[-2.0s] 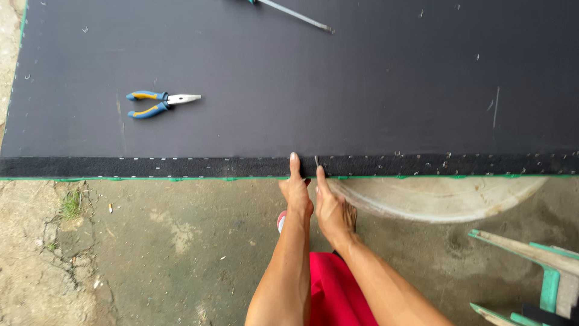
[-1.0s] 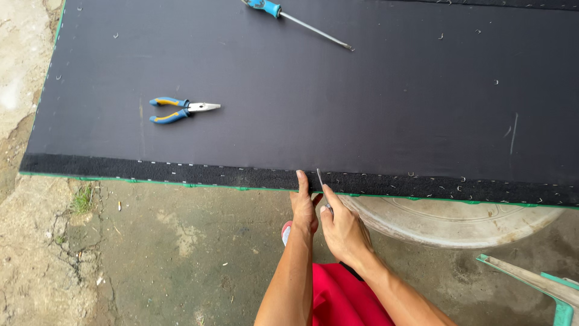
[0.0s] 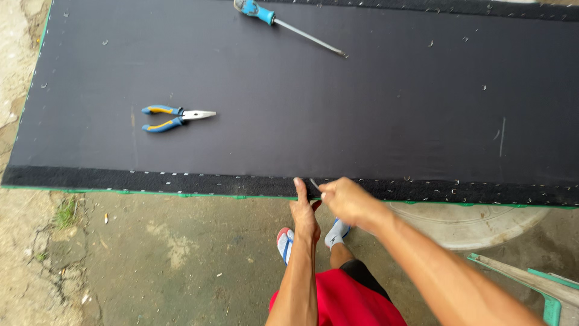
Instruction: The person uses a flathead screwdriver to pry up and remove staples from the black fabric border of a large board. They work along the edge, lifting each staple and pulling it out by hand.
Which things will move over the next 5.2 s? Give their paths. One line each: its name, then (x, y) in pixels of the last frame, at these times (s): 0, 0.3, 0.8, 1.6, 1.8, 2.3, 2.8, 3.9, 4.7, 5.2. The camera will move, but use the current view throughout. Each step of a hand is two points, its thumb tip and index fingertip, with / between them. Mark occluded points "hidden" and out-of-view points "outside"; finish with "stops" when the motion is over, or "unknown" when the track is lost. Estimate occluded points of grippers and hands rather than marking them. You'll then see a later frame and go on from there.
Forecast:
small flathead screwdriver with bent shaft: (318, 188) (313, 187) (317, 189) (316, 188) (313, 180) (340, 193) (335, 192) (324, 177) (327, 172) (329, 168)
left hand: (298, 182)/(305, 180) (297, 182)/(309, 182) (299, 185)/(303, 181) (297, 179)/(313, 184) (299, 175)/(314, 185) (300, 177)/(303, 177) (313, 195)/(310, 192) (316, 180)/(310, 180) (320, 175)/(319, 175) (322, 177)/(317, 177)
right hand: (320, 192)/(317, 184) (315, 209)/(317, 189) (324, 206)/(321, 189) (316, 205)/(318, 185) (314, 208)/(318, 187) (346, 205)/(345, 192) (351, 201)/(342, 188) (349, 179)/(319, 173) (344, 166)/(327, 168) (334, 166)/(334, 159)

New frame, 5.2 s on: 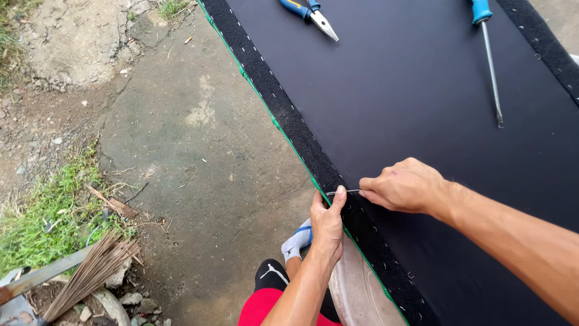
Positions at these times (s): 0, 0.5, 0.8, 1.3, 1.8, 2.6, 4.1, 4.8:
small flathead screwdriver with bent shaft: (356, 190) (360, 191) (352, 192) (356, 192) (354, 177) (337, 169) (325, 161) (330, 167)
left hand: (342, 187)/(339, 183) (346, 188)/(341, 184) (341, 188)/(342, 184) (343, 190)/(341, 185) (341, 188)/(331, 178) (326, 161)/(316, 154) (289, 134)/(306, 132) (328, 142)/(308, 131)
right hand: (363, 193)/(371, 189) (371, 196)/(379, 189) (363, 198)/(377, 196) (356, 192)/(378, 182) (362, 182)/(368, 176) (366, 184)/(343, 160) (331, 162)/(347, 163) (329, 198)/(337, 178)

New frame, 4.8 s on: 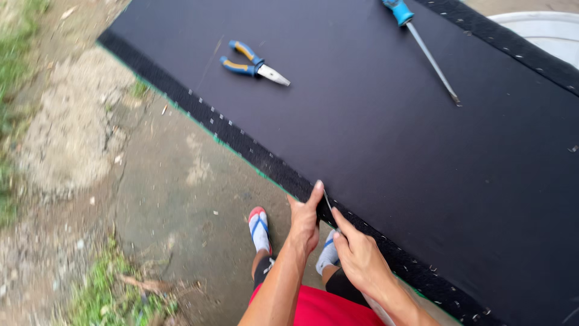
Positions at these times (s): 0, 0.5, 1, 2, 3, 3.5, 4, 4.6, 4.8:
small flathead screwdriver with bent shaft: (330, 206) (323, 217) (322, 214) (313, 213) (310, 214) (305, 213) (302, 208) (298, 205) (299, 197)
left hand: (320, 186)/(299, 178) (322, 212)/(308, 188) (318, 208)/(309, 192) (300, 194)/(301, 189) (262, 174)/(252, 174) (286, 181)/(277, 170) (287, 180)/(277, 170) (286, 180)/(279, 168) (281, 177)/(278, 167)
right hand: (340, 235)/(340, 212) (326, 238)/(330, 220) (321, 232)/(324, 217) (309, 231)/(318, 217) (294, 236)/(316, 217) (296, 238)/(312, 220) (300, 233)/(309, 218) (298, 216)/(304, 203) (293, 223)/(303, 207)

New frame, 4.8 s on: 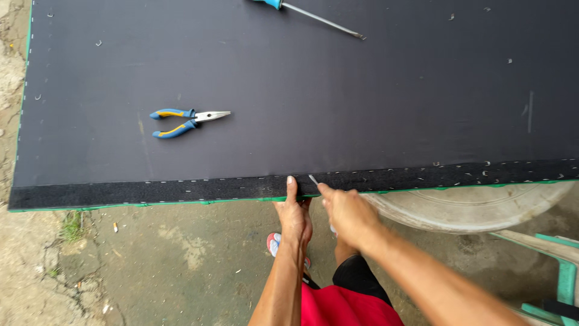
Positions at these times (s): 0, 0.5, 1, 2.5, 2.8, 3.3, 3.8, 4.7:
small flathead screwdriver with bent shaft: (317, 183) (319, 190) (321, 190) (313, 201) (314, 198) (313, 194) (311, 197) (309, 198)
left hand: (291, 180)/(278, 177) (294, 179)/(276, 179) (274, 179)/(267, 175) (286, 180)/(282, 174) (291, 176)/(284, 173) (290, 178)/(284, 177) (287, 180)/(285, 176) (290, 178)/(290, 175)
right hand: (330, 204)/(324, 189) (326, 220)/(327, 190) (325, 214)/(326, 189) (309, 224)/(318, 201) (313, 218)/(318, 197) (317, 212)/(317, 198) (313, 217)/(314, 199) (306, 223)/(314, 201)

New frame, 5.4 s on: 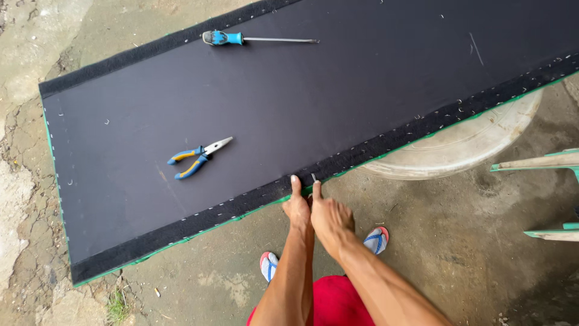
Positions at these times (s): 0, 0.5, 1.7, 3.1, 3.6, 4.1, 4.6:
left hand: (295, 179)/(307, 189) (293, 177)/(296, 178) (295, 179)/(295, 179) (294, 181)/(302, 181) (294, 180)/(297, 178) (296, 179)/(304, 182) (294, 180)/(298, 179)
right hand: (322, 203)/(323, 181) (319, 205)/(321, 182) (318, 198)/(317, 179) (311, 193)/(315, 182) (311, 205)/(312, 185) (314, 195)/(315, 179) (311, 204)/(312, 182)

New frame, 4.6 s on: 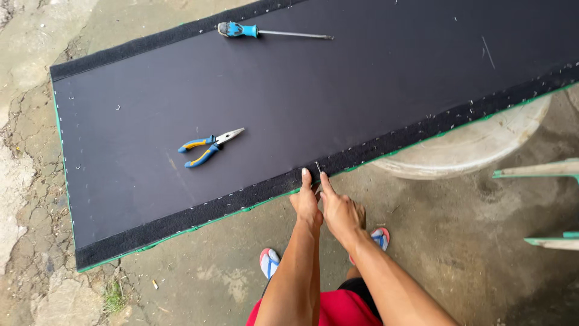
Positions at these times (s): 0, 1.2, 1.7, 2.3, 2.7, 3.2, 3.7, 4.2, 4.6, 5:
small flathead screwdriver with bent shaft: (320, 171) (314, 175) (311, 176) (312, 178) (311, 176) (312, 174) (306, 183) (302, 180) stops
left hand: (305, 170)/(308, 170) (294, 169)/(301, 173) (293, 172)/(301, 175) (295, 175)/(306, 175) (296, 176)/(309, 180) (296, 177)/(310, 178) (278, 176)/(268, 181) (279, 175)/(270, 183) (282, 175)/(288, 177) (281, 178)/(280, 178)
right hand: (322, 195)/(324, 172) (326, 194)/(320, 177) (325, 192)/(320, 178) (315, 201)/(318, 178) (321, 193)/(317, 174) (317, 204)/(321, 178) (315, 200)/(313, 184) (309, 189)/(309, 180) (299, 191)/(297, 177) (302, 202)/(302, 182)

